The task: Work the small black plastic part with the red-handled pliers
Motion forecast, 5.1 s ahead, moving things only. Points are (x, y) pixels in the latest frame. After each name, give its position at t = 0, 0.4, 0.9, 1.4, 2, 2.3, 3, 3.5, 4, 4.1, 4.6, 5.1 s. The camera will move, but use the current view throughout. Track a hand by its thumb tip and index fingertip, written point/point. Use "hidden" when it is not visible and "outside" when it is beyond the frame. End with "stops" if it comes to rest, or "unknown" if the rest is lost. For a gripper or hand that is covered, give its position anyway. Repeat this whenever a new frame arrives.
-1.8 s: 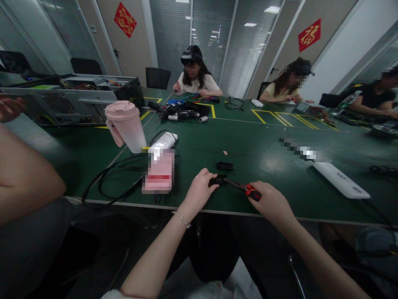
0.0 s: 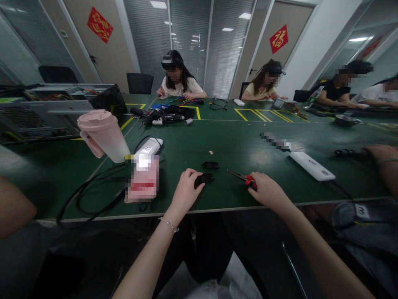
red-handled pliers: (247, 179) (245, 181) (246, 184) (244, 181) (241, 185) (242, 186) (244, 178) (236, 174) (228, 178) stops
left hand: (202, 183)/(204, 176) (211, 182)/(214, 179) (230, 176)/(230, 175) (247, 183)/(243, 184) (243, 186)/(243, 187) (242, 189)/(242, 187) (221, 190)/(223, 190) (204, 184)/(202, 171) (203, 182)/(206, 178) stops
right hand: (251, 187)/(250, 180) (250, 188)/(248, 182) (250, 189)/(247, 183) (248, 190)/(243, 190) (244, 186)/(237, 182) (244, 191)/(238, 186) (248, 188)/(243, 171) (242, 181)/(232, 169) (234, 183)/(226, 176) (234, 184)/(226, 176) stops

